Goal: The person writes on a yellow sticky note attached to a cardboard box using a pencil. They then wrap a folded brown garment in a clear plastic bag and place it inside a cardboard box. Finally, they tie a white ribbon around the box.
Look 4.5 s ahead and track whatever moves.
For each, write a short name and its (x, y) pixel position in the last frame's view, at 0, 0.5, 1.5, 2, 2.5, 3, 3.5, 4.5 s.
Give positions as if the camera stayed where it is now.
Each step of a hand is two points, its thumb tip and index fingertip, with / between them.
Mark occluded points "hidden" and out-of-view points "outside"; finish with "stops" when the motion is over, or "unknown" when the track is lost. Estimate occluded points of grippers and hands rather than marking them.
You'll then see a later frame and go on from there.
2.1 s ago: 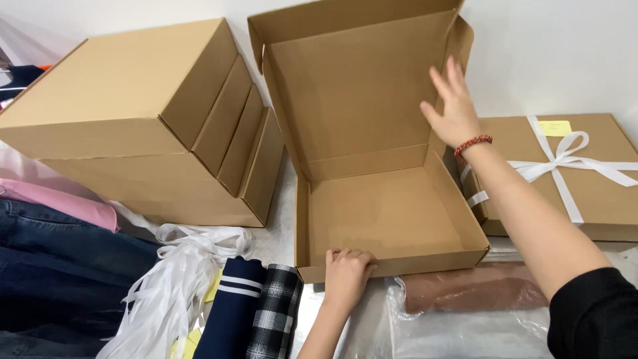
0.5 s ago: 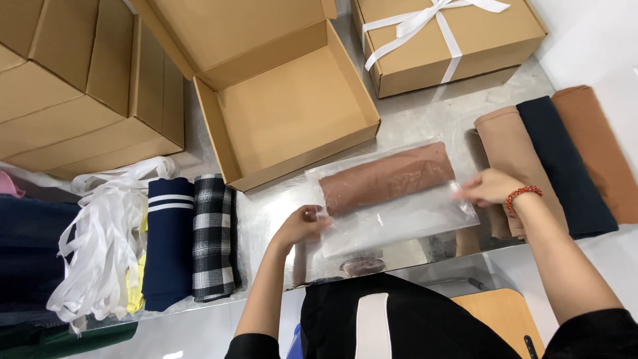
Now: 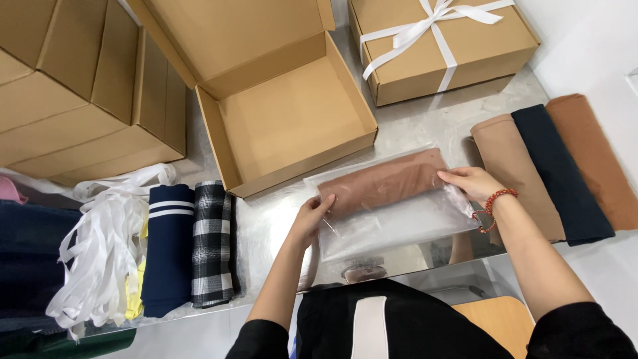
brown cardboard mailer box: (271, 96) (271, 96) (271, 96) (271, 96) (280, 70) (285, 74) (276, 72) (300, 124)
brown garment in clear plastic bag: (387, 196) (383, 145) (296, 113) (278, 98) (278, 98) (278, 98) (278, 98) hidden
left hand: (338, 193)/(323, 199) (310, 163)/(301, 157) (256, 130)/(236, 130) (207, 119)/(195, 109) (200, 123)/(193, 124) (174, 99)/(177, 95) (151, 93)/(125, 81) (248, 203)/(227, 185)
right hand: (442, 174)/(445, 175) (464, 128)/(462, 102) (342, 22)/(341, 10) outside outside outside (344, 13)/(337, 14) (385, 152)/(392, 109)

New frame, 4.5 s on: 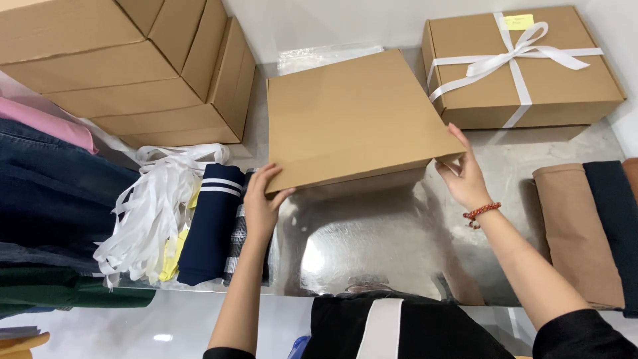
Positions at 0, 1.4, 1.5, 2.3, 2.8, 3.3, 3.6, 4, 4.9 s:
brown cardboard mailer box: (354, 125) (359, 132) (360, 130) (380, 127) (379, 124) (384, 131) (378, 129) (367, 140) (373, 138)
left hand: (297, 190)/(281, 169) (283, 157)/(282, 153) (278, 151)/(278, 145) (222, 113)/(249, 123) (217, 99)/(242, 102) (224, 116)/(248, 119) (227, 135)/(247, 124) (279, 189)/(275, 177) (302, 196)/(288, 177)
right hand: (437, 166)/(453, 125) (429, 126)/(423, 129) (432, 122)/(424, 128) (543, 45)/(494, 72) (561, 21)/(507, 45) (560, 78)/(496, 64) (552, 94)/(492, 76) (490, 134)/(462, 141) (363, 209)/(348, 172)

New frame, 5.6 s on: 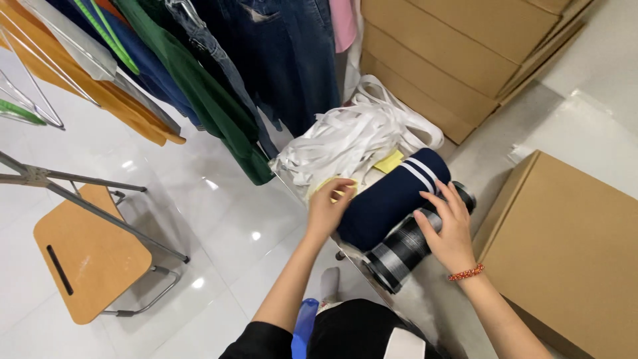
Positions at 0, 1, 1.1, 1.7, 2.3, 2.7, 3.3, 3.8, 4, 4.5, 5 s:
long white ribbon: hidden (328, 166) (339, 163) (431, 117) (405, 119) (415, 161) (362, 81) (385, 165) (460, 285) outside outside
left hand: (355, 191)/(354, 182) (321, 162)/(319, 172) (325, 163)/(321, 168) (315, 121)/(314, 126) (353, 174)/(360, 155) (399, 156)/(396, 163) outside outside/(318, 13) (435, 112)/(475, 112) outside outside
right hand: (415, 212)/(420, 194) (332, 162)/(333, 161) (344, 153)/(342, 152) (547, 114)/(546, 110) (433, 118)/(429, 116) (444, 139)/(438, 135) (374, 152)/(353, 158) (562, 195)/(483, 213) outside outside outside

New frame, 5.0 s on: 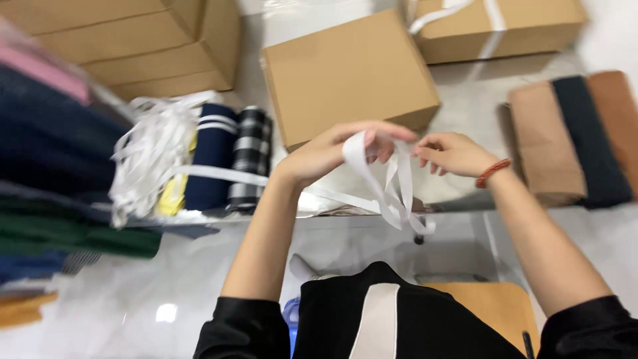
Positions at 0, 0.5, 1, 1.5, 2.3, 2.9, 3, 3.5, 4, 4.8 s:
long white ribbon: (387, 194) (270, 233) (343, 178) (366, 159) (396, 141) (385, 147) (386, 141) (368, 109) (352, 84) (348, 73)
left hand: (379, 131)/(408, 134) (253, 200)/(285, 191) (279, 160)/(294, 143) (369, 127)/(384, 144) (279, 167)/(276, 170) (350, 147)/(345, 163) (333, 153)/(330, 165) (276, 127)/(273, 139) (270, 101)/(269, 110) (267, 89)/(274, 101)
right hand: (419, 154)/(415, 155) (282, 214)/(276, 218) (377, 227)/(389, 235) (428, 121)/(384, 157) (429, 128)/(425, 138) (418, 135)/(426, 151) (438, 128)/(445, 142) (456, 90)/(457, 99) (431, 65)/(434, 74) (423, 49)/(420, 57)

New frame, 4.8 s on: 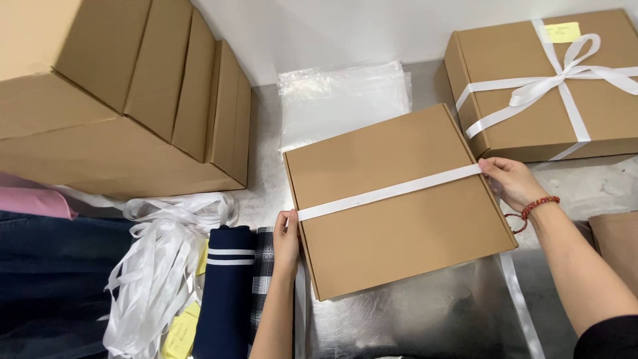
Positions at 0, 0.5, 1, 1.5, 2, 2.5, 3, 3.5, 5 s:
brown cardboard mailer box: (397, 199) (394, 192) (421, 222) (515, 341) (468, 263) (500, 287) stops
long white ribbon: (391, 191) (388, 187) (404, 195) (447, 247) (587, 325) (569, 332) (536, 334) (488, 307) (438, 298)
left hand: (292, 211)/(300, 223) (292, 211)/(304, 215) (292, 219)/(303, 225) (299, 265)/(307, 263) (295, 245)/(297, 253) (279, 257)/(292, 254) (307, 270)/(310, 264) (379, 283)/(382, 291) (456, 312)/(448, 305)
right hand: (483, 163)/(478, 169) (481, 162)/(473, 165) (511, 187)/(496, 184) outside (590, 254)/(570, 240) (591, 271)/(581, 267) (558, 289)/(548, 282) (488, 298)/(491, 298) (438, 292)/(441, 287)

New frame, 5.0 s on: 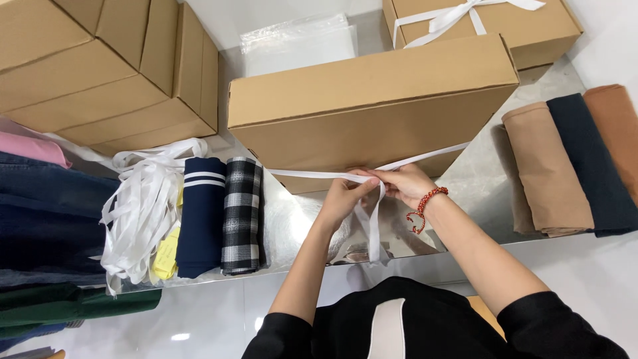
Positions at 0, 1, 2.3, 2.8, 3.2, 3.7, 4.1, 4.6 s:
long white ribbon: (369, 177) (358, 185) (362, 178) (364, 174) (366, 179) (388, 166) (383, 169) (372, 165)
left hand: (381, 182)/(377, 181) (342, 194)/(351, 188) (326, 199)/(343, 199) outside (336, 39)/(334, 74) (385, 146)/(376, 146) (366, 100)/(350, 111) (359, 99)/(345, 109)
right hand: (368, 171)/(374, 173) (367, 183)/(368, 178) (381, 176)/(380, 180) (383, 183)/(381, 186) (389, 181)/(386, 181) (399, 174)/(395, 176) (387, 185)/(379, 185) (356, 188)/(348, 189)

